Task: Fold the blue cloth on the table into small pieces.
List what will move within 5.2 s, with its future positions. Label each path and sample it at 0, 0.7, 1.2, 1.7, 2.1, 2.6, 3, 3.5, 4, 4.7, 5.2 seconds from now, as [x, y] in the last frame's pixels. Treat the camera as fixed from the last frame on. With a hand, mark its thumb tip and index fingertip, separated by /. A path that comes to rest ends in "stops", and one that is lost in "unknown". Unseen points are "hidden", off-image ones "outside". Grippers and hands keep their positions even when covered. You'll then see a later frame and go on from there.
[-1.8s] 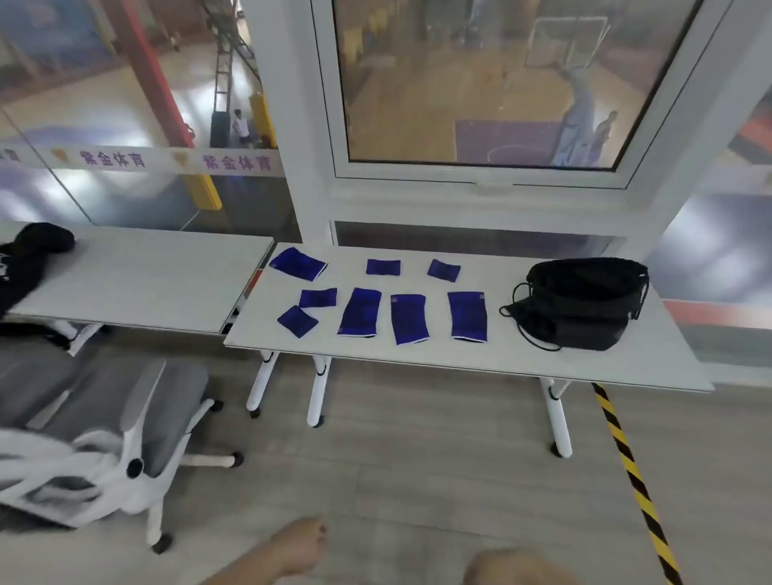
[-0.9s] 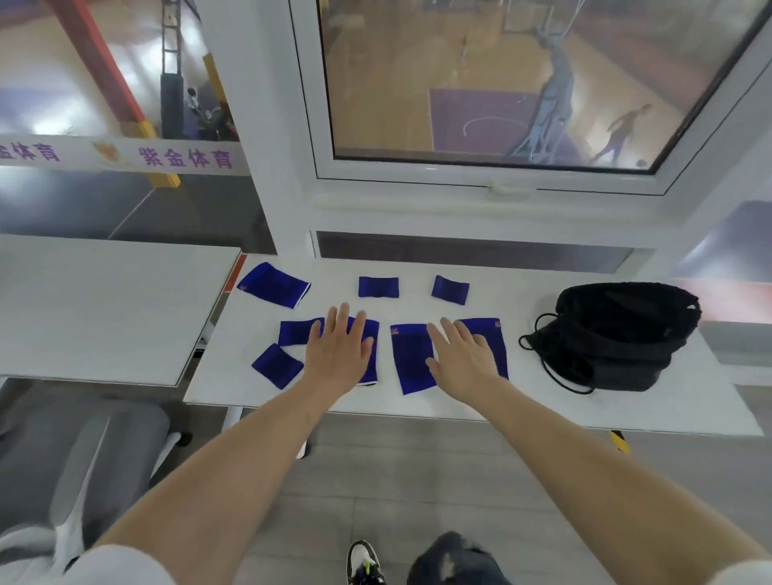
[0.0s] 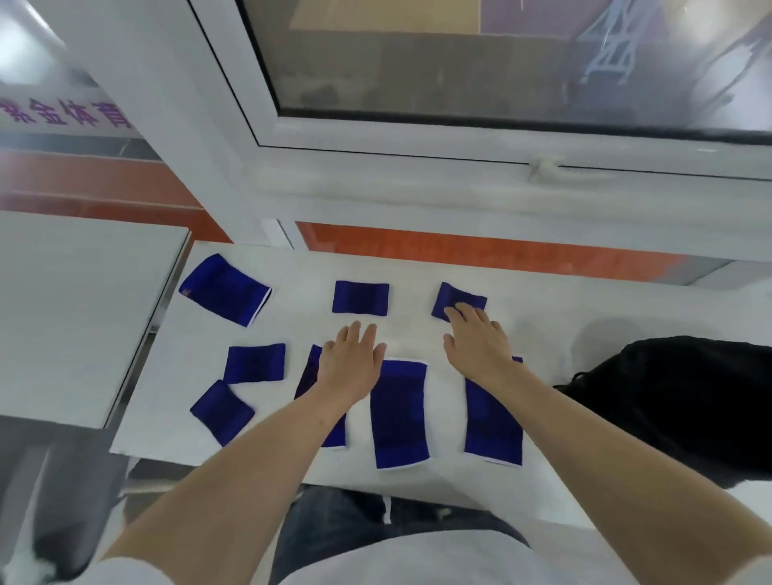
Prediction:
small blue cloth band: [361, 298] [369, 295] [400, 307] [391, 295] [399, 306] [400, 307] [402, 313] [404, 286] [407, 308] stops
small blue cloth band: [458, 302] [445, 309] [451, 316] [410, 305] [400, 306] [400, 309] [402, 312] [403, 284] [406, 308] stops
left hand: [380, 345]/[369, 324] [382, 322]/[381, 307] [388, 331]/[399, 323] [390, 311]/[395, 309] [382, 305]/[383, 304] [385, 311]/[376, 304] [392, 309]/[386, 305] [391, 292]/[390, 279] [392, 321]/[392, 314] [387, 327]/[393, 308] [383, 325]/[398, 303]
right hand: [448, 334]/[451, 307] [456, 315]/[454, 300] [458, 313]/[457, 298] [419, 293]/[426, 279] [412, 293]/[413, 294] [411, 302]/[416, 299] [410, 304]/[416, 296] [418, 287]/[417, 275] [421, 314]/[422, 313] [419, 303]/[431, 294] [421, 309]/[416, 293]

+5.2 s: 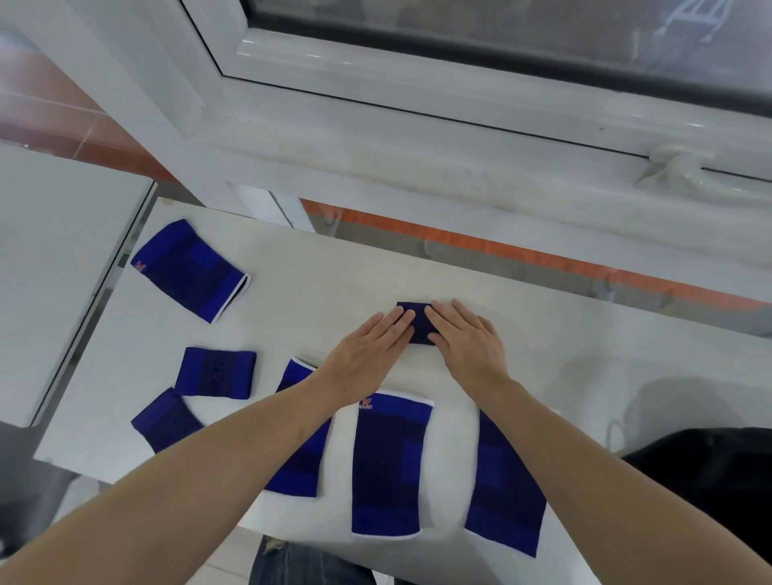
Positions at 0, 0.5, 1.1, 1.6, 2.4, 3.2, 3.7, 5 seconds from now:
small blue cloth band: [216, 373] [216, 373] [216, 373] [216, 373] [224, 372] [158, 410] [176, 411] [184, 401]
small blue cloth band: [166, 421] [166, 421] [166, 421] [166, 421] [169, 417] [132, 416] [161, 417] [171, 412]
left hand: [382, 350]/[407, 322] [383, 353]/[406, 322] [382, 363]/[396, 319] [252, 404]/[251, 363] [154, 451]/[156, 407] [120, 427]/[133, 420] [125, 431]/[133, 422] [139, 430]/[145, 412]
right hand: [436, 332]/[432, 308] [436, 334]/[432, 308] [433, 334]/[431, 309] [318, 368]/[313, 351] [218, 389]/[218, 348] [154, 409]/[147, 384] [178, 412]/[174, 395] [189, 416]/[181, 400]

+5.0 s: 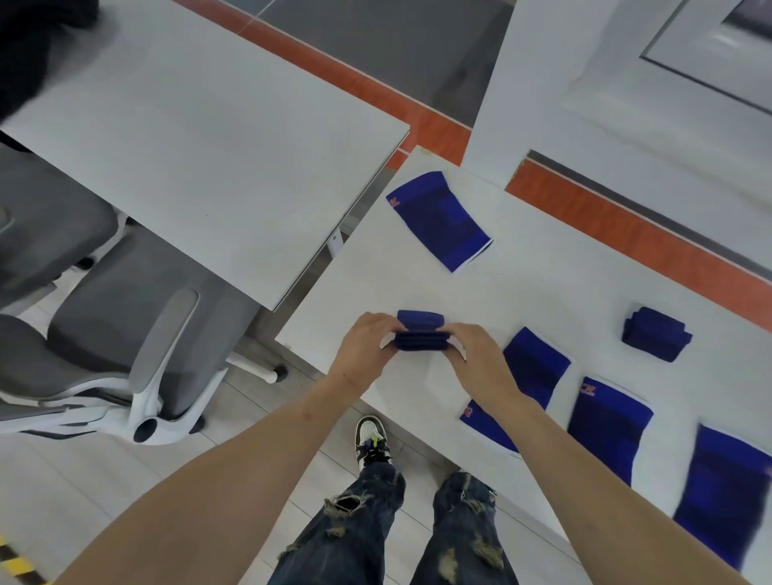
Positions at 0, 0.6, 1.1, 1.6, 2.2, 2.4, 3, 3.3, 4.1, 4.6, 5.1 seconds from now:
large blue cloth sleeve: [522, 382] [522, 382] [522, 382] [522, 382] [522, 382] [522, 382] [522, 382] [522, 382] [546, 397] [589, 417] [621, 419]
large blue cloth sleeve: [606, 433] [606, 433] [606, 433] [606, 433] [606, 433] [606, 433] [606, 433] [606, 433] [610, 450] [608, 458] [605, 456]
left hand: [394, 344]/[403, 330] [402, 342]/[397, 332] [402, 341]/[398, 331] [372, 364]/[403, 339] [386, 359]/[411, 333] [386, 360]/[410, 334] [383, 360]/[412, 333] [399, 366]/[424, 336] [501, 405]/[524, 377] [527, 410]/[545, 378] [523, 422]/[538, 384]
right hand: [445, 346]/[439, 330] [437, 340]/[445, 328] [433, 326]/[434, 327] [442, 332]/[442, 317] [436, 349]/[438, 322] [436, 350]/[436, 321] [437, 344]/[434, 313] [484, 351]/[481, 326] [603, 425]/[616, 400] [619, 448]/[638, 401] [617, 444]/[647, 402]

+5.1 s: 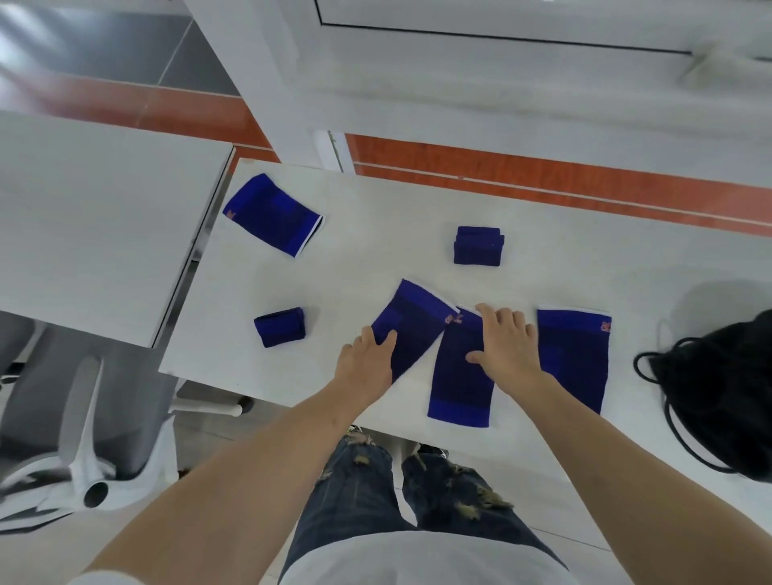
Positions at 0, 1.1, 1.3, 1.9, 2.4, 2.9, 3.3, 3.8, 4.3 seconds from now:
large blue cloth sleeve: [408, 329] [412, 356] [412, 356] [404, 345] [399, 340] [401, 334] [407, 329] [429, 310] [432, 325]
large blue cloth sleeve: [464, 368] [438, 348] [423, 345] [407, 344] [406, 346] [408, 343] [413, 339] [430, 318] [432, 319]
left hand: [378, 363]/[389, 326] [420, 340]/[425, 320] [403, 336]/[404, 311] [385, 331]/[384, 309] [379, 350]/[377, 323] [382, 340]/[378, 323] [402, 327]/[399, 320] [422, 305]/[420, 297] [401, 344]/[407, 333]
right hand: [469, 353]/[483, 308] [476, 304]/[475, 290] [451, 324]/[454, 309] [436, 338]/[433, 308] [430, 354]/[431, 313] [425, 349]/[430, 307] [426, 337]/[441, 294] [460, 292]/[449, 292] [462, 338]/[458, 331]

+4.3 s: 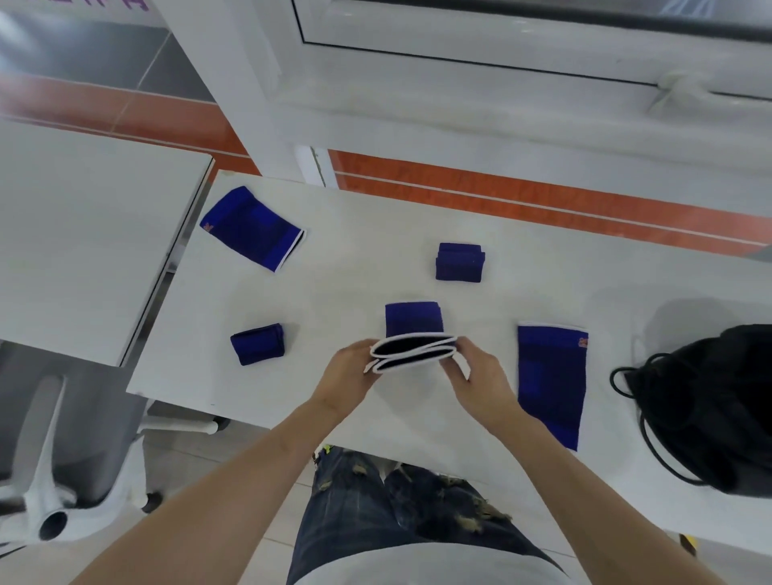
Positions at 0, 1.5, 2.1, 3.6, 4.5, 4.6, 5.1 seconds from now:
large blue cloth sleeve: [414, 347] [425, 350] [420, 352] [346, 317] stops
large blue cloth sleeve: [414, 337] [423, 352] [414, 350] [346, 317] stops
large blue cloth sleeve: [552, 381] [552, 381] [553, 379] [249, 259] [297, 238] [294, 232] [245, 227]
large blue cloth sleeve: [252, 228] [252, 228] [252, 228] [252, 228] [262, 231] [241, 216] [111, 123]
left hand: [382, 362]/[388, 351] [416, 366]/[413, 326] [447, 369]/[464, 333] [254, 256]/[265, 257] [275, 275]/[289, 250] [269, 252]/[281, 232] [268, 226]/[284, 216]
right hand: [443, 356]/[439, 349] [438, 360]/[440, 325] [544, 384]/[556, 366] [285, 255]/[290, 240] [327, 239]/[336, 230] [325, 235]/[334, 223] [274, 236]/[294, 208]

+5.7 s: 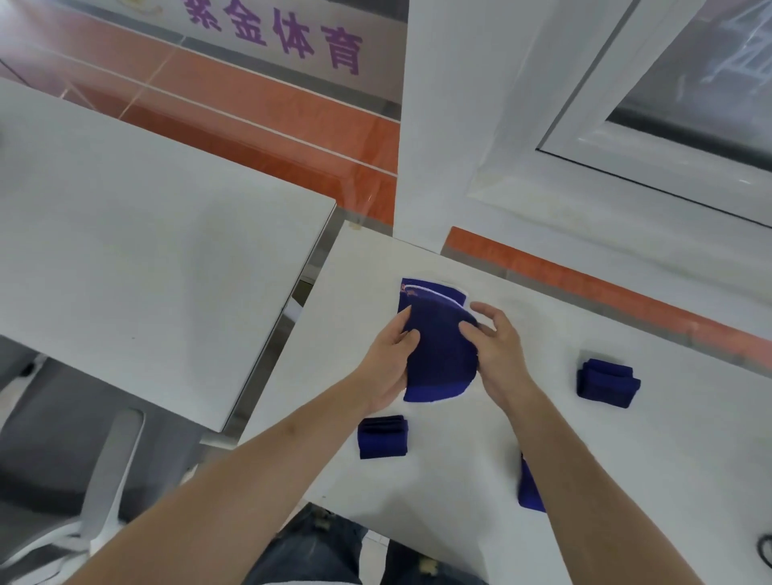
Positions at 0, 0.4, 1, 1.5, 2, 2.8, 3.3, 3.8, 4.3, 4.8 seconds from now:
large blue cloth sleeve: [435, 345] [438, 333] [425, 333] [426, 327] [425, 330] [452, 326] [454, 343] [457, 348] stops
large blue cloth sleeve: [434, 292] [434, 292] [424, 302] [417, 309] [421, 314] [469, 317] [474, 354] [477, 351] [483, 347] [485, 354]
left hand: [417, 337]/[431, 316] [423, 357]/[420, 324] [397, 361]/[402, 324] [396, 354]/[402, 321] [390, 362]/[397, 333] [437, 307]/[449, 309] [418, 360]/[431, 348] [423, 339]/[426, 338] [433, 362]/[445, 331] [447, 364]/[450, 326]
right hand: [464, 322]/[469, 306] [460, 314]/[467, 280] [446, 326]/[449, 289] [447, 317]/[449, 281] [446, 324]/[449, 300] [481, 316]/[473, 309] [481, 365]/[479, 363] [485, 352]/[484, 361] [473, 366]/[480, 335] [471, 364]/[484, 329]

